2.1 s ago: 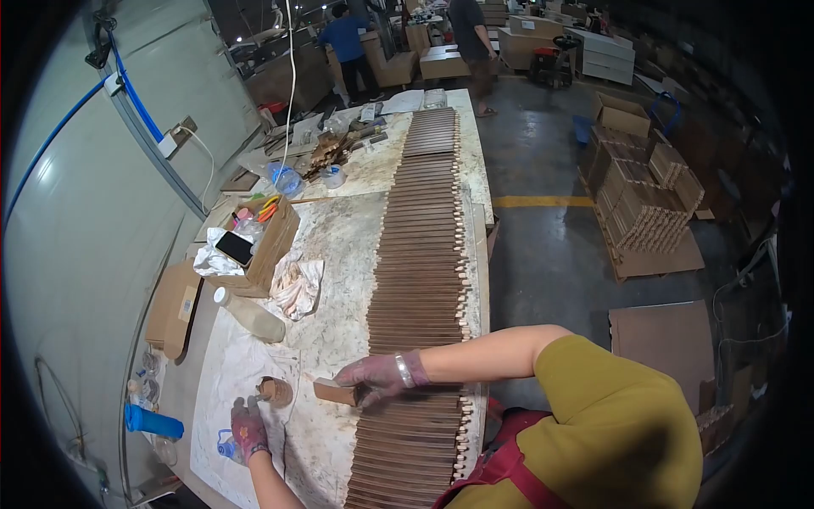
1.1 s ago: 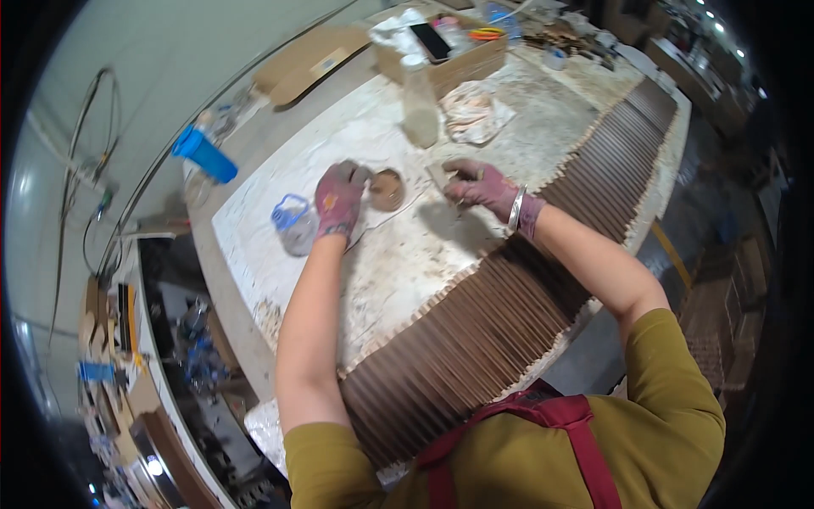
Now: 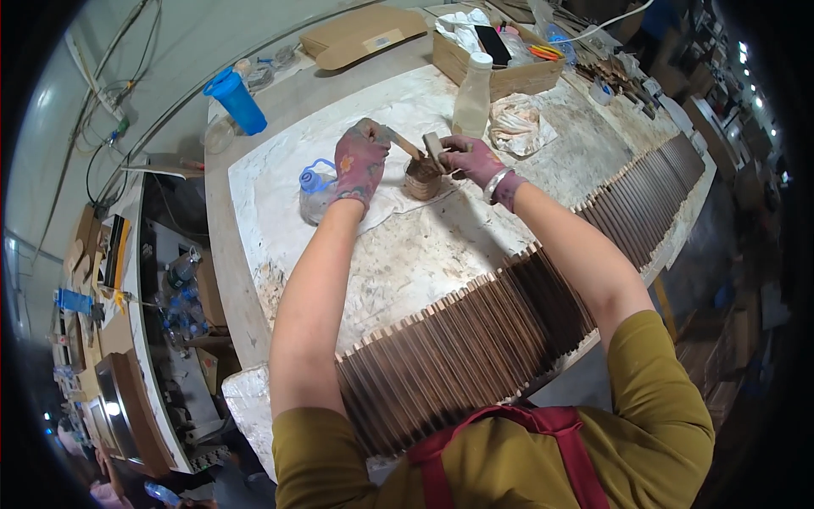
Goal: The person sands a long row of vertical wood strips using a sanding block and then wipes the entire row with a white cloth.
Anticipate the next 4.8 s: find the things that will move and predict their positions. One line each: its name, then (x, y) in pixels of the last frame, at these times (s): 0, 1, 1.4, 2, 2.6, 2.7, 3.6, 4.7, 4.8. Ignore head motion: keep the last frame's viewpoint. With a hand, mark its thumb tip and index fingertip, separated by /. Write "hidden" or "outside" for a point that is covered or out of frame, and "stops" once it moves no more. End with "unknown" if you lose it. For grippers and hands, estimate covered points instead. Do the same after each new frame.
sanding sponge block: (436, 153) (430, 153) (428, 153) (432, 147) (433, 142) (439, 147) (446, 147) (428, 145) (432, 135)
thin wooden applicator stick: (402, 143) (406, 144) (404, 150) (420, 162) hidden hidden (417, 157) hidden hidden
left hand: (383, 138)/(379, 141) (391, 140)/(389, 141) (386, 144)/(382, 144) (409, 153)/(407, 151) (414, 160)/(413, 156) (412, 155)/(411, 150) (408, 153)/(407, 148) (406, 153)/(407, 149) (420, 154)/(421, 152)
right hand: (438, 158)/(434, 151) (435, 164)/(436, 142) (432, 160)/(434, 146) (441, 144)/(437, 143) (442, 135)/(434, 136) (450, 142)/(441, 143) (454, 146)/(449, 140) (429, 152)/(431, 137) (434, 143)/(435, 129)

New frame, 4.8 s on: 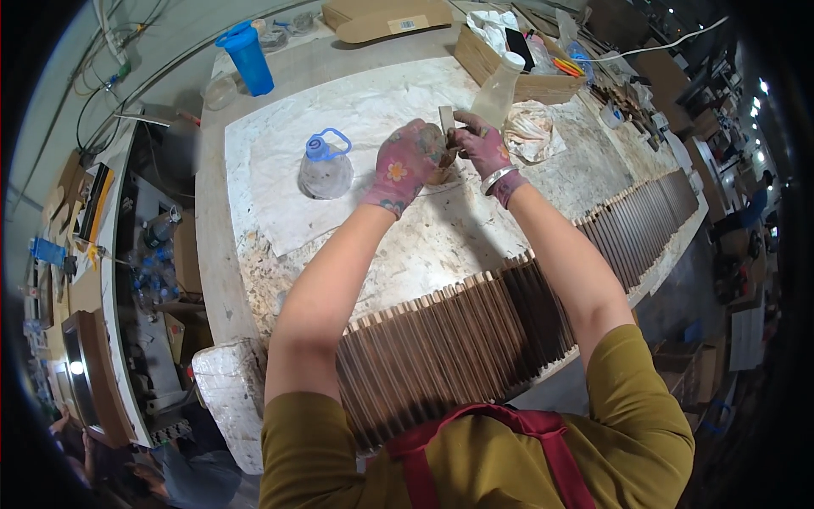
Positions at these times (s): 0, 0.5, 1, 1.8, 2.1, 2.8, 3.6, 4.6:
sanding sponge block: (448, 125) (451, 138) (465, 138) (447, 121) (467, 124) (467, 125) (367, 367) (303, 402)
left hand: (435, 141)/(436, 139) (426, 135)/(427, 128) (427, 127)/(426, 125) (435, 148)/(436, 143) (423, 145)/(426, 134) (427, 145)/(429, 135) (285, 473)/(292, 465) (359, 444)/(358, 432)
right hand: (450, 133)/(451, 119) (456, 141)/(450, 129) (476, 137)/(464, 127) (452, 122)/(449, 113) (482, 124)/(466, 116) (483, 126)/(470, 117) (382, 375)/(359, 350) (311, 411)/(302, 394)

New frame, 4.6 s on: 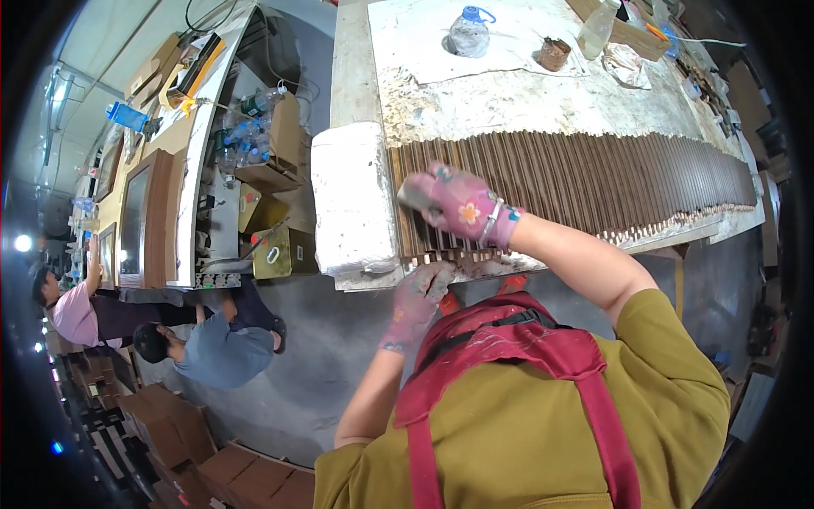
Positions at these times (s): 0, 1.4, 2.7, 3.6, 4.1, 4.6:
sanding sponge block: (418, 195) (441, 184) (441, 259) (480, 125) (461, 158) (471, 169)
left hand: (448, 275)/(447, 268) (441, 281)/(445, 269) (450, 280)/(447, 270) (491, 284)/(491, 269) (495, 285)/(492, 268) (490, 279)/(492, 263)
right hand: (423, 206)/(420, 187) (450, 202)/(446, 175) (455, 265)/(433, 233) (471, 128)/(481, 125) (461, 165)/(466, 150) (473, 185)/(475, 159)

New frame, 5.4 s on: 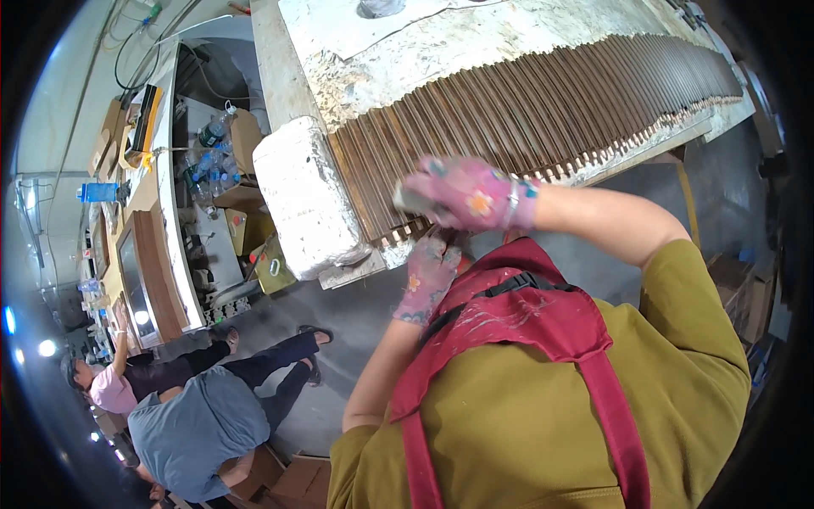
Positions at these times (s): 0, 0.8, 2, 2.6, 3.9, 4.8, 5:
sanding sponge block: (412, 200) (434, 164) (469, 173) (488, 80) (508, 130) (523, 189) (537, 107)
left hand: (455, 242)/(455, 229) (490, 232)/(488, 214) (488, 233)/(481, 233) (506, 230)/(503, 208) (522, 217)/(519, 205) (510, 222)/(510, 203) (524, 219)/(517, 203)
right hand: (429, 209)/(404, 181) (441, 142)/(447, 130) (488, 189)/(470, 163) (491, 100)/(485, 75) (517, 155)/(511, 126) (538, 189)/(519, 160) (553, 117)/(536, 94)

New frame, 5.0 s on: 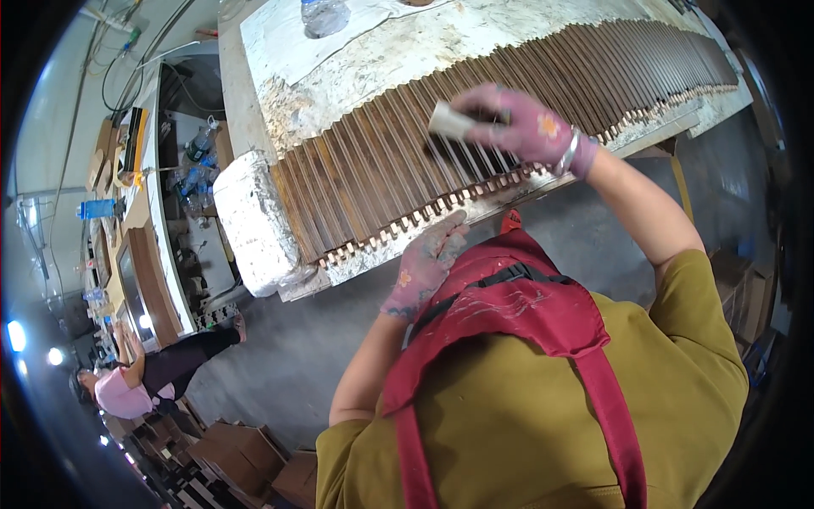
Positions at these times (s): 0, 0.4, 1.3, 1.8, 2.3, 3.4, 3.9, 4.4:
sanding sponge block: (453, 123) (441, 101) (382, 203) (388, 235) (411, 123) (468, 205) (474, 146) (471, 74)
left hand: (460, 236)/(457, 217) (444, 232)/(438, 216) (413, 250)/(402, 229) (411, 246)/(409, 234) (414, 256)/(419, 244) (463, 226)/(463, 209) (470, 226)/(471, 203) (496, 212)/(497, 197)
right hand: (469, 134)/(455, 108) (456, 110)/(435, 83) (406, 224)/(388, 207) (403, 235)/(380, 210) (416, 138)/(418, 115) (483, 207)/(472, 177) (480, 184)/(469, 149) (469, 85)/(478, 76)

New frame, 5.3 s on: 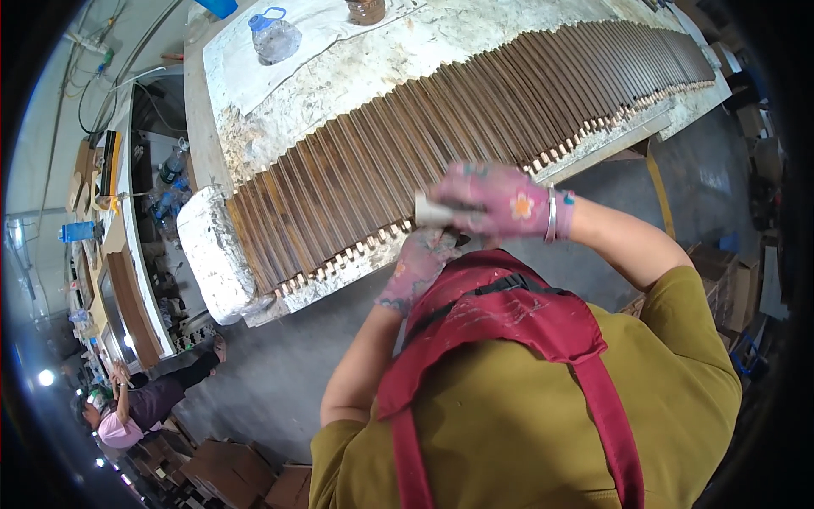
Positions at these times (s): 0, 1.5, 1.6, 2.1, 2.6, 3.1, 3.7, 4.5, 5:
sanding sponge block: (436, 211) (451, 94) (447, 121) (493, 186) (490, 122) (490, 134) (484, 86) (523, 120) (526, 152)
left hand: (451, 242)/(458, 226) (509, 214)/(507, 198) (506, 213)/(506, 199) (496, 215)/(495, 200) (505, 222)/(512, 195) (505, 208)/(509, 191) (534, 200)/(530, 182) (540, 199)/(541, 187) (545, 209)/(545, 185)
right hand: (453, 212)/(431, 189) (460, 109)/(456, 90) (456, 119)/(446, 98) (508, 183)/(490, 161) (500, 151)/(498, 122) (501, 153)/(500, 125) (494, 101)/(489, 81) (540, 141)/(528, 114) (543, 167)/(531, 141)

